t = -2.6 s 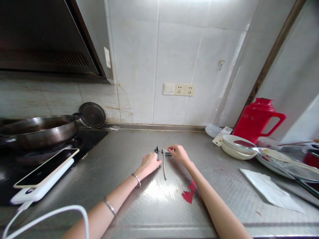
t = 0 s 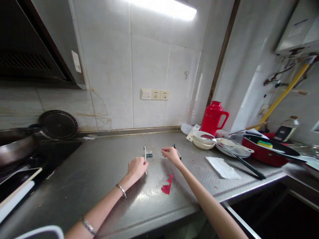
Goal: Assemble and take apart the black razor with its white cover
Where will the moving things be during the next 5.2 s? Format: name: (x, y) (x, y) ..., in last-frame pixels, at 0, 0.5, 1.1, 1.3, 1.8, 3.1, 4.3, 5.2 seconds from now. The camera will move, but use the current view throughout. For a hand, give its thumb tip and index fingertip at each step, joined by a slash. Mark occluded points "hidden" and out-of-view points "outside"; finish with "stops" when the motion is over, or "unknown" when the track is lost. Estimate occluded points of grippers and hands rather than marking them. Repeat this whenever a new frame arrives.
white toothbrush: (146, 159) (151, 154) (182, 149) (185, 153) (184, 154) (184, 157) stops
small clear razor blade cover: (149, 154) (149, 154) (149, 154) (149, 153) (149, 153) (168, 156) (188, 151) (187, 152)
left hand: (145, 162)/(144, 166) (151, 160)/(150, 161) (147, 155)/(143, 155) (147, 157)/(144, 151) (147, 158)/(148, 150) (155, 164)/(153, 152) (134, 159)/(134, 152) (113, 169)/(113, 161)
right hand: (163, 151)/(161, 150) (150, 152)/(150, 150) (181, 146)/(180, 149) (183, 150)/(182, 152) (181, 150)/(182, 152) (172, 163)/(167, 153) (191, 153)/(186, 147) (165, 152)/(162, 151)

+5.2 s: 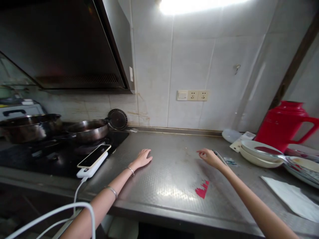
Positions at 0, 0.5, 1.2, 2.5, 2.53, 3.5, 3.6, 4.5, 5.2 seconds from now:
black razor: (216, 153) (216, 153) (216, 153) (216, 159) (216, 159) (196, 146) (189, 145) (171, 156) (171, 155)
left hand: (152, 157)/(152, 151) (152, 158)/(152, 153) (153, 159)/(152, 153) (152, 158)/(152, 153) (152, 158)/(152, 152) (169, 147)/(170, 149) (174, 147)/(175, 150) (172, 153)/(170, 157) (172, 154)/(169, 157)
right hand: (200, 155)/(197, 153) (194, 159)/(193, 158) (195, 160)/(193, 158) (216, 156)/(215, 155) (217, 157)/(216, 156) (200, 153)/(198, 153) (193, 152)/(192, 153) (178, 153)/(180, 156) (187, 154)/(186, 155)

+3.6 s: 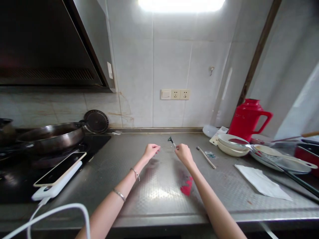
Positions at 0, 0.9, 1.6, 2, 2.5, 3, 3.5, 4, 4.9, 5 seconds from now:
black razor: (173, 144) (157, 156) stops
white toothbrush: (206, 157) (206, 157) (206, 157) (206, 157) (204, 156) (170, 156) (163, 157) stops
small clear razor blade cover: (210, 155) (210, 155) (210, 155) (210, 155) (210, 155) (210, 155) (210, 155) (210, 155) (209, 153) (202, 151)
left hand: (159, 147)/(160, 150) (157, 154)/(156, 158) (158, 154)/(154, 158) (159, 157)/(156, 159) (158, 157)/(157, 160) (159, 155)/(156, 157) (158, 155)/(156, 157) (153, 150)/(152, 155) (149, 150)/(149, 154) (149, 150)/(149, 154)
right hand: (178, 150)/(176, 151) (163, 153)/(165, 156) (172, 153)/(171, 155) (204, 152)/(205, 152) (204, 156)/(205, 157) (171, 155)/(172, 158) (162, 156)/(164, 157) (185, 151)/(185, 151) (208, 155)/(211, 152) (202, 153)/(205, 150)

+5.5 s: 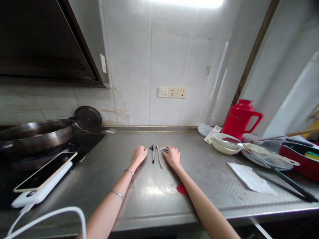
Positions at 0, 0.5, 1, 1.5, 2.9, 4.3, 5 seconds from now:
black razor: (153, 154) (153, 154) (153, 154) (153, 154) (153, 154) (139, 149) (140, 149)
left hand: (145, 150)/(145, 153) (145, 150)/(145, 154) (145, 151)/(145, 153) (145, 151)/(145, 154) (148, 149)/(148, 151) (142, 144)/(144, 148) (144, 146)/(144, 150)
right hand: (164, 152)/(167, 148) (162, 154)/(166, 150) (168, 153)/(165, 146) (166, 154)/(165, 146) (177, 149)/(174, 147) stops

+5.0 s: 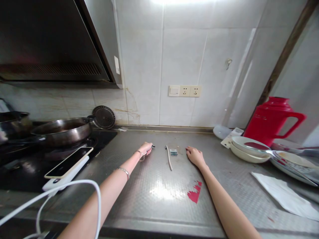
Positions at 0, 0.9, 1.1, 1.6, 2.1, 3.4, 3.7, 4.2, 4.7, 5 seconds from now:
black razor: (150, 149) (154, 146) (157, 147) (159, 147) (161, 147) (163, 148) stops
white toothbrush: (169, 158) (169, 158) (169, 158) (169, 158) (169, 157) (176, 142) stops
left hand: (153, 146)/(154, 149) (156, 144)/(157, 147) (157, 146)/(160, 148) (163, 146)/(162, 146) (164, 147)/(162, 145) (166, 150)/(163, 148) stops
right hand: (188, 151)/(185, 149) (188, 151)/(185, 149) (188, 151)/(185, 149) (182, 148)/(183, 149) (168, 158)/(171, 161) (179, 142)/(177, 141) stops

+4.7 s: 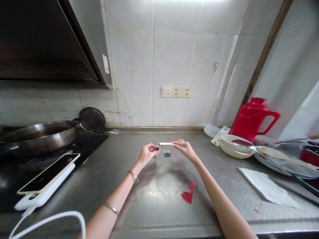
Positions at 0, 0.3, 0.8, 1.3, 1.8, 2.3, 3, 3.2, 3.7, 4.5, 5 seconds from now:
black razor: (157, 151) (157, 150) (156, 150) (156, 150) (156, 151) (156, 150) (157, 150) (156, 149) (157, 150) (151, 145) (152, 145)
white toothbrush: (170, 144) (170, 145) (172, 144) (168, 145) (170, 144) (169, 144) (170, 145) (172, 145) (171, 143) (169, 140) (161, 157)
left hand: (161, 152)/(157, 150) (161, 152)/(157, 150) (160, 151)/(156, 149) (160, 152)/(157, 150) (160, 152)/(156, 150) (160, 152)/(157, 150) (160, 151)/(157, 149) (160, 151)/(156, 149) (160, 152)/(157, 150) (156, 147)/(155, 147) (154, 146)/(155, 151)
right hand: (173, 146)/(170, 143) (174, 146)/(170, 144) (174, 146)/(171, 144) (173, 146)/(169, 144) (173, 145)/(170, 143) (173, 146)/(170, 144) (173, 147)/(170, 144) (174, 147)/(171, 144) (173, 145)/(170, 143) (170, 146)/(167, 141) (161, 165)/(161, 156)

